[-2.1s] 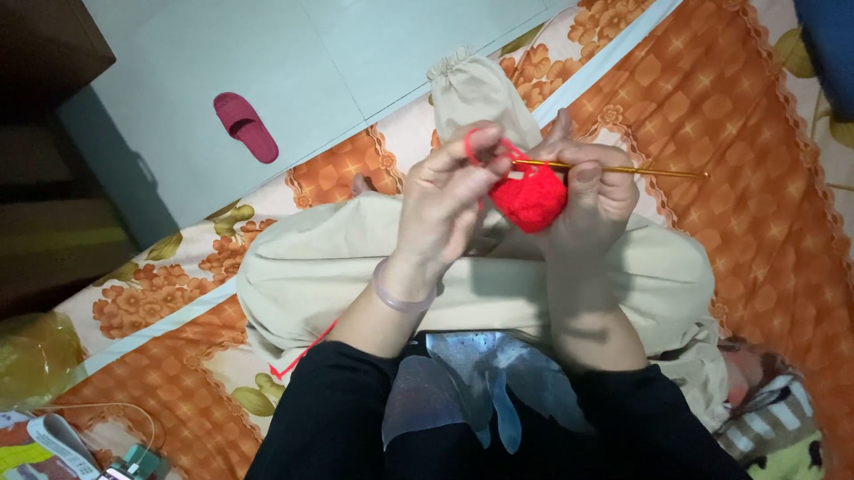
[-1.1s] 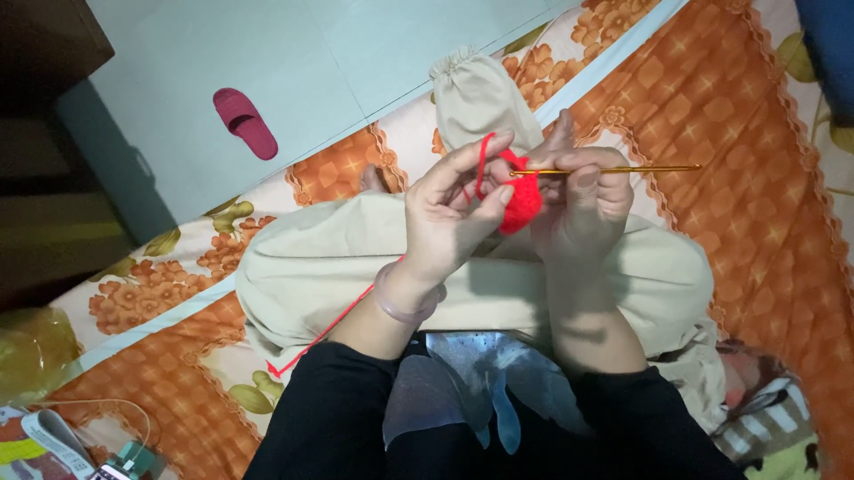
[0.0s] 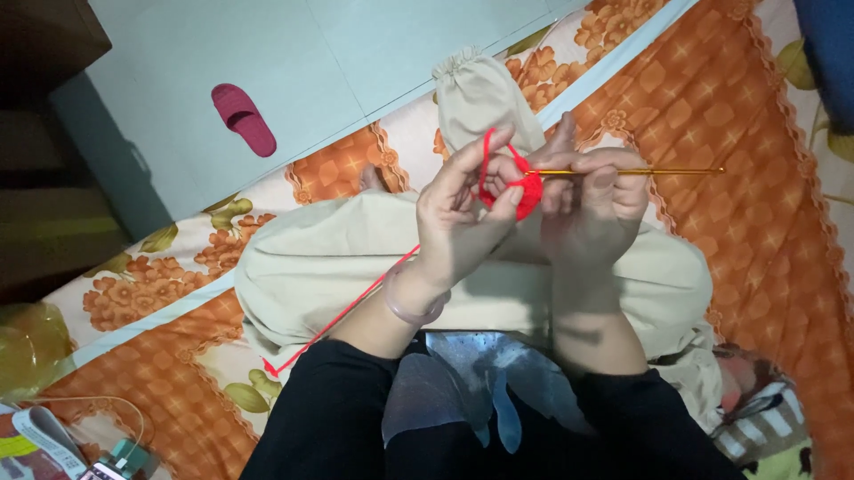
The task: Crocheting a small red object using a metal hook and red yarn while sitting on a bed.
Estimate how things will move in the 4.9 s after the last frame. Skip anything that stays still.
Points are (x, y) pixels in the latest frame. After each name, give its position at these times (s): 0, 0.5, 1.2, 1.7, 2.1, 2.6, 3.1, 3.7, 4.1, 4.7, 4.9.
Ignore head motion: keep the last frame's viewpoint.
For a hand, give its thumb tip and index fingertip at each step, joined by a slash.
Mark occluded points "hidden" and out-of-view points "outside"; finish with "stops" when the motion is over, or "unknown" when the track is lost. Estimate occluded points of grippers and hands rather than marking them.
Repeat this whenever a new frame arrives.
gold metal crochet hook: (624, 172) (613, 180) (587, 198) (605, 180) (607, 177) (612, 171) (632, 188) (609, 161) (595, 162) (583, 188) (588, 173)
red crochet piece with yarn: (526, 195) (524, 192) (518, 185) (519, 189) (517, 191) (518, 192) (501, 188) (515, 195) (514, 192) (519, 196) (520, 198)
left hand: (523, 185)/(504, 129) (529, 191)/(508, 128) (524, 190)/(503, 122) (520, 189)/(506, 128) (518, 186)/(501, 126) (521, 186)/(503, 131) (515, 185)/(507, 138) (514, 182)/(504, 128) (506, 185)/(494, 106) (521, 191)/(508, 121) (529, 190)/(523, 111)
right hand: (611, 166)/(585, 171) (598, 177)/(573, 176) (546, 190)/(547, 181) (570, 178)/(562, 169) (576, 170)/(565, 164) (581, 163)/(565, 163) (580, 178)/(563, 179) (589, 159)/(574, 158) (594, 158)/(577, 152) (566, 173)/(559, 162) (560, 173)/(556, 163)

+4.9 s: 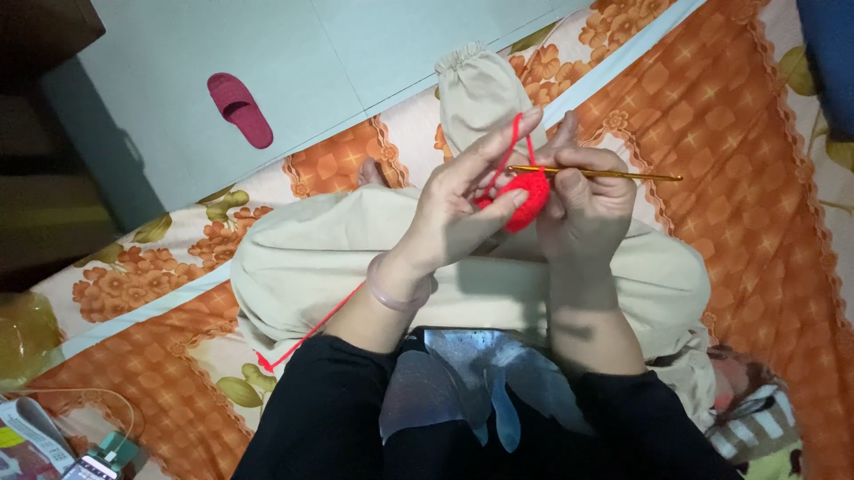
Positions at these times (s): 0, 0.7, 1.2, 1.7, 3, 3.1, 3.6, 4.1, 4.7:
gold metal crochet hook: (595, 173) (581, 170) (599, 170) (610, 169) (601, 180) (601, 180) (603, 186) stops
red crochet piece with yarn: (526, 197) (518, 191) (510, 199) (501, 226) (513, 195) (513, 195) (510, 206) (512, 207) (508, 200)
left hand: (535, 189)/(532, 109) (514, 185)/(511, 103) (513, 179)/(502, 110) (510, 174)/(487, 108) (507, 171)/(517, 110) (507, 170)/(517, 110) (510, 166)/(531, 112) (520, 175)/(529, 112) (527, 191)/(502, 97)
right hand: (567, 173)/(563, 162) (559, 166)/(549, 158) (547, 170)/(543, 166) (520, 177)/(527, 177) (558, 175)/(540, 172) (558, 176)/(540, 172) (562, 180)/(550, 170) (556, 176)/(553, 164) (543, 179)/(550, 171)

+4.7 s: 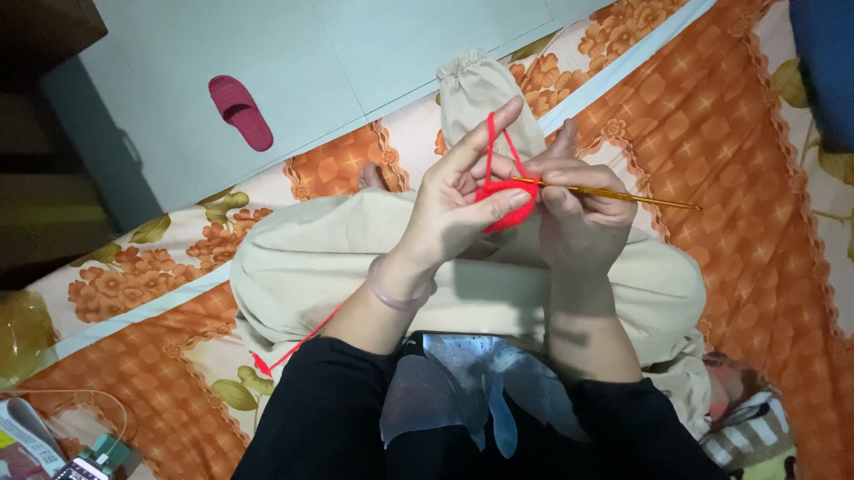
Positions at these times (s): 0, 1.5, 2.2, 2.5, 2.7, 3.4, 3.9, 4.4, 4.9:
gold metal crochet hook: (607, 193) (650, 226) (615, 195) (613, 200) (614, 197) (604, 185) (590, 178) (601, 181) (595, 173)
red crochet piece with yarn: (511, 204) (527, 216) (506, 197) (505, 198) (501, 199) (497, 199) stops
left hand: (530, 196)/(507, 104) (523, 208)/(526, 149) (524, 186)/(490, 105) (519, 186)/(489, 99) (517, 187)/(489, 97) (512, 188)/(495, 102) (512, 186)/(494, 103) (510, 190)/(496, 108) (508, 186)/(499, 110)
right hand: (546, 184)/(552, 177) (568, 203)/(580, 200) (550, 178)/(556, 166) (557, 191)/(550, 181) (557, 190)/(547, 180) (557, 185)/(555, 175) (556, 183)/(553, 172) (563, 187)/(556, 180) (560, 181)/(554, 177)

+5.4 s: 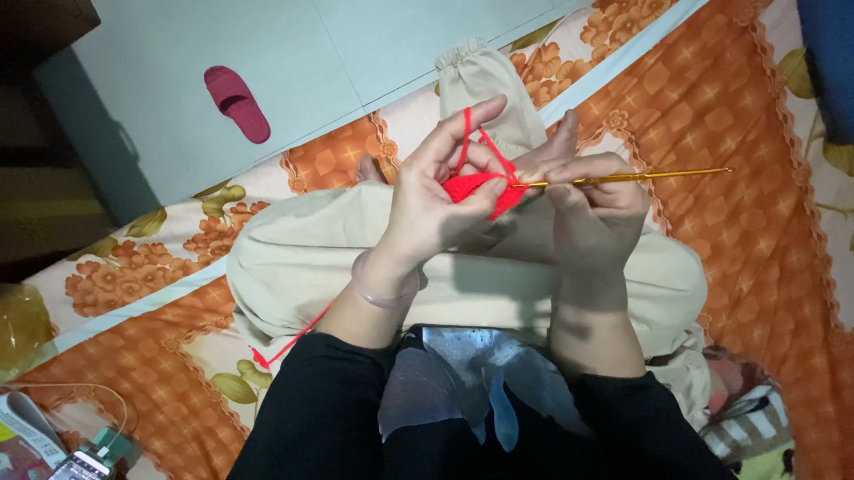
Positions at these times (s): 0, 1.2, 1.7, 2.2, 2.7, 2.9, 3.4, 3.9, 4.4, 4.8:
gold metal crochet hook: (622, 177) (602, 182) (605, 216) (597, 217) (604, 208) (603, 202) (605, 202) (609, 203) (607, 198) (608, 171)
red crochet piece with yarn: (486, 193) (496, 197) (498, 196) (495, 199) (496, 196) (494, 194) (488, 192) (504, 208) (498, 200) (495, 199)
left hand: (504, 182)/(500, 103) (517, 183)/(503, 108) (522, 192)/(511, 107) (517, 197)/(497, 88) (521, 190)/(497, 85) (526, 186)/(492, 88) (526, 180)/(493, 108) (516, 198)/(496, 85) (516, 190)/(493, 87) (510, 189)/(497, 91)
right hand: (557, 178)/(556, 178) (555, 179)/(558, 167) (545, 179)/(547, 172) (538, 182)/(539, 177) (549, 181)/(551, 179) (550, 179)/(553, 179) (557, 184)/(559, 176) (554, 184)/(555, 179) (562, 181)/(562, 176) (566, 176)/(557, 168)

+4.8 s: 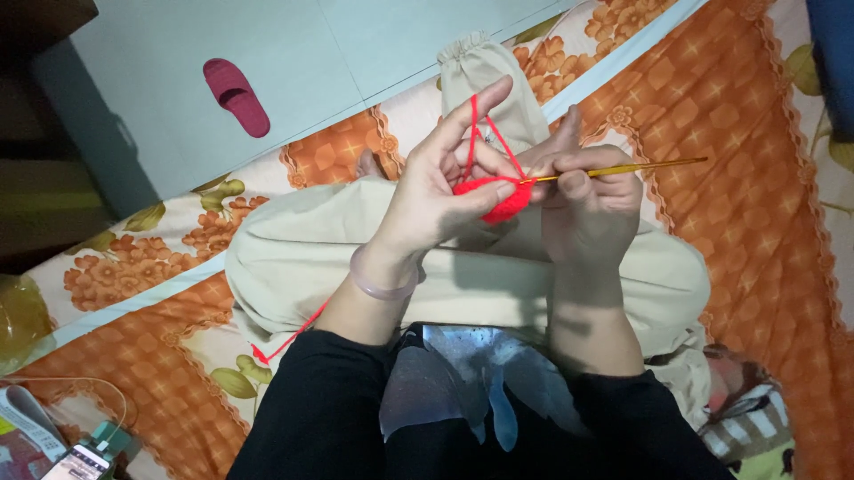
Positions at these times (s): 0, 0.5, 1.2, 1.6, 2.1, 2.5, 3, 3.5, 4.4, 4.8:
gold metal crochet hook: (614, 169) (634, 196) (625, 174) (622, 177) (603, 197) (594, 182) (603, 167) (632, 197) (609, 239) (599, 237)
red crochet piece with yarn: (498, 197) (495, 193) (496, 189) (500, 192) (500, 191) (505, 196) (501, 196) (494, 195) (499, 194) (518, 207)
right hand: (571, 174)/(561, 165) (564, 181)/(562, 178) (568, 170)/(566, 166) (572, 170)/(566, 160) (558, 184)/(552, 176) (557, 182)/(560, 174) (573, 172)/(564, 163) (572, 184)/(570, 185) (555, 185)/(540, 186) (562, 193)/(554, 195)

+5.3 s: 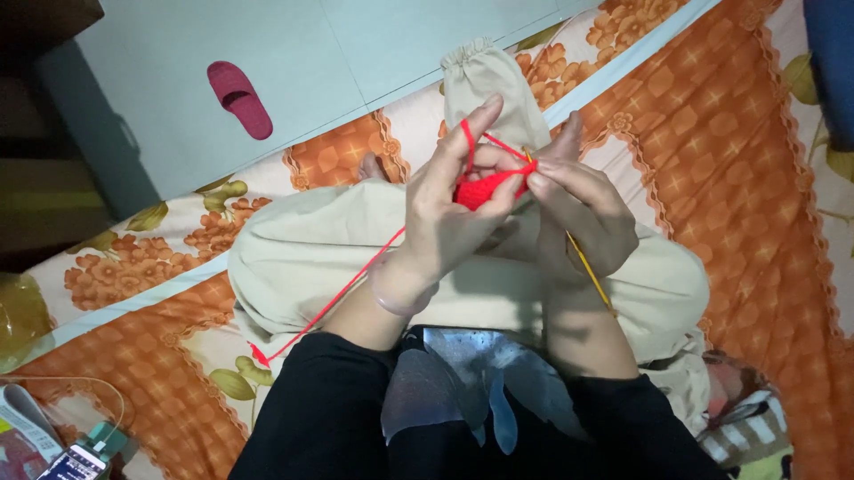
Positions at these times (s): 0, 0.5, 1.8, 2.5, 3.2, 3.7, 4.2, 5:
gold metal crochet hook: (572, 237) (605, 232) (621, 213) (599, 188) (610, 198) (592, 188) (586, 173) (618, 205)
red crochet piece with yarn: (494, 188) (486, 184) (485, 184) (517, 193) (513, 203) (533, 172) (513, 186) (503, 192)
left hand: (517, 170)/(490, 105) (507, 168)/(490, 106) (506, 170)/(494, 104) (527, 181)/(517, 114) (540, 199)/(526, 127) (534, 172)/(539, 145) (542, 177)/(525, 127) (526, 188)/(514, 129)
right hand: (542, 181)/(533, 181) (550, 181)/(550, 193) (565, 183)/(560, 188) (555, 179)/(555, 175) (560, 186)/(561, 181) (559, 160)/(559, 149) (574, 161)/(577, 125) (568, 189)/(567, 181)

